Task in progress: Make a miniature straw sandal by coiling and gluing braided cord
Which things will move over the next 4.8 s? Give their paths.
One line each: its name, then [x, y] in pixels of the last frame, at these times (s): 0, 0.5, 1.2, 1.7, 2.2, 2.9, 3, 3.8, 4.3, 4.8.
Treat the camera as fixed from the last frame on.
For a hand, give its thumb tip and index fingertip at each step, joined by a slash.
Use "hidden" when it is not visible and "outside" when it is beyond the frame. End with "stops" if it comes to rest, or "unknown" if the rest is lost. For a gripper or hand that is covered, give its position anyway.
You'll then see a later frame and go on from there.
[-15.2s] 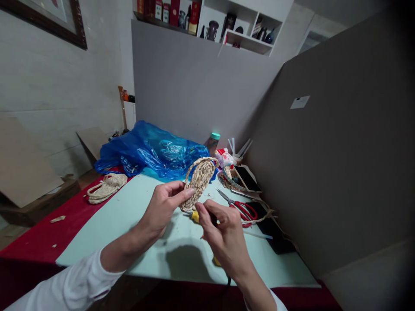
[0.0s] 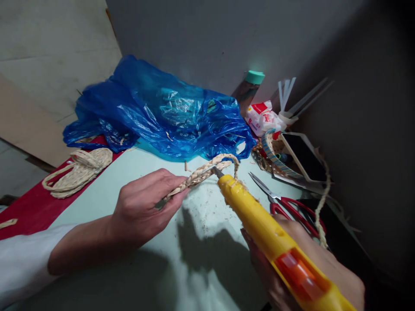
coiled straw sole with trailing braided cord: [198, 175] [201, 173] [190, 162] [187, 161] [197, 173] [208, 193] [208, 193] [202, 197] [199, 194] [195, 192]
yellow hot glue gun: hidden hidden [253, 232] [214, 239] [217, 246] stops
left hand: [182, 190]/[188, 185] [182, 188]/[186, 185] [178, 168]/[181, 173] [176, 164]/[180, 154] [180, 168]/[187, 161] [185, 187]/[200, 175] [186, 186]/[201, 176] [185, 187]/[197, 183] [184, 183]/[197, 178] [181, 180]/[193, 177]

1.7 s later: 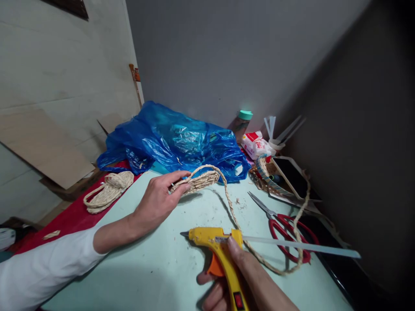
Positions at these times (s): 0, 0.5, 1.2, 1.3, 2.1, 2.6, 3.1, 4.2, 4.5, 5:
coiled straw sole with trailing braided cord: [198, 181] [206, 191] [215, 207] [215, 207] [211, 210] [208, 208] [204, 207] [206, 207] stops
left hand: [190, 184]/[192, 176] [194, 187]/[198, 182] [197, 202]/[208, 193] [197, 202]/[209, 194] [196, 203]/[206, 199] [196, 200]/[206, 196] [193, 197]/[202, 194] [201, 210]/[204, 195] [201, 209]/[204, 197] [203, 214]/[210, 197]
right hand: [225, 231]/[202, 281] [274, 228]/[267, 212] [250, 191]/[229, 186] [251, 193]/[230, 188] [243, 202]/[230, 204] [241, 206]/[230, 207] [228, 214]/[223, 203] [225, 219]/[223, 199] [226, 217]/[224, 200] [222, 221]/[221, 204]

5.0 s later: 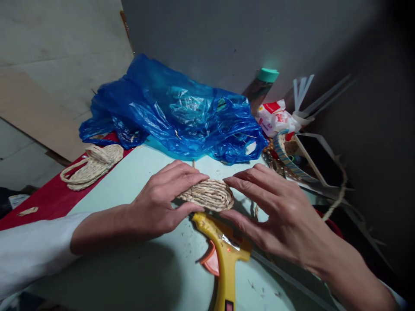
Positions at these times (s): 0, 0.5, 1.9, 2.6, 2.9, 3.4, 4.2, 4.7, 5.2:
coiled straw sole with trailing braided cord: [206, 194] [206, 194] [204, 198] [207, 181] [206, 185] [211, 184] [211, 192] [213, 193] [211, 196]
left hand: [201, 199]/[211, 179] [201, 201]/[212, 178] [200, 206]/[219, 185] [186, 167]/[183, 154] [172, 143]/[168, 152] [203, 201]/[206, 166] [201, 200]/[202, 180] [194, 174]/[196, 181] [197, 184]/[195, 192]
right hand: [225, 210]/[225, 188] [224, 211]/[226, 191] [216, 213]/[218, 194] [229, 198]/[229, 177] [237, 202]/[236, 176] [242, 202]/[242, 177] [243, 204]/[238, 177] [248, 205]/[242, 176] [247, 205]/[239, 180]

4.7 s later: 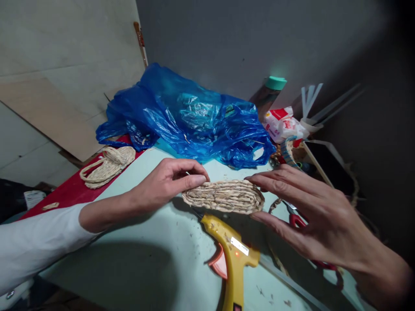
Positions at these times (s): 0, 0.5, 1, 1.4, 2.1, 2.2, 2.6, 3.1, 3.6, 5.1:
coiled straw sole with trailing braided cord: [223, 196] [222, 200] [222, 201] [221, 196] [221, 182] [223, 185] [223, 192] [226, 195] [226, 192] [272, 169]
left hand: [205, 177]/[206, 184] [208, 187]/[205, 195] [208, 191]/[207, 196] [210, 175]/[215, 196] [212, 194]/[216, 160] [212, 198]/[220, 164] [211, 203]/[226, 171] [211, 207]/[230, 178] [209, 210]/[222, 169] [228, 171]/[258, 169]
right hand: [257, 209]/[252, 181] [256, 210]/[250, 184] [258, 210]/[249, 182] [256, 202]/[248, 179] [250, 207]/[253, 159] [245, 209]/[248, 162] [245, 213]/[242, 177] [250, 218]/[246, 184] [251, 211]/[245, 185] [300, 168]/[282, 155]

